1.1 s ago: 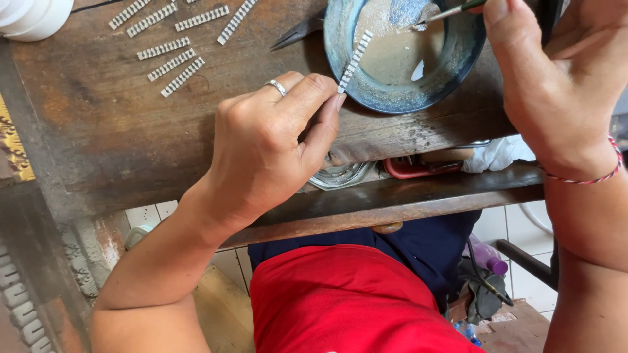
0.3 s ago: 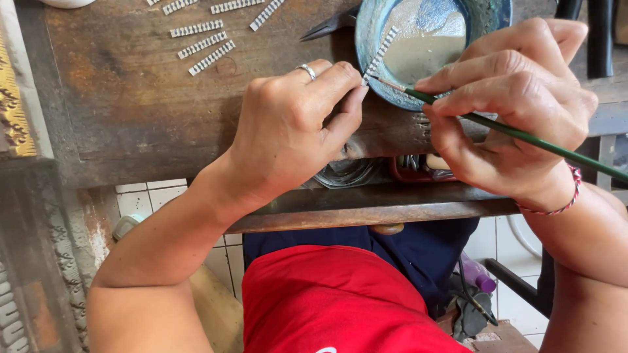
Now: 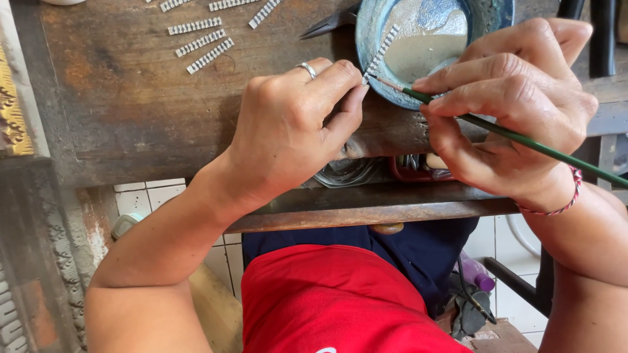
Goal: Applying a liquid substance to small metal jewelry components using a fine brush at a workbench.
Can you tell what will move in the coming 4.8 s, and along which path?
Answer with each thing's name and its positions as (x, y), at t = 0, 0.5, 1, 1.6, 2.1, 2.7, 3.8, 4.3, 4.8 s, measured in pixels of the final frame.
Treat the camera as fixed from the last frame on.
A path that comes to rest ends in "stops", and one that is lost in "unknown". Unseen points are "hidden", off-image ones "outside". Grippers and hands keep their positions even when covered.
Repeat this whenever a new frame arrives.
fine green paintbrush: (502, 130) (501, 134) (501, 135) (501, 135) (501, 134) (501, 133) hidden (505, 10) (506, 11)

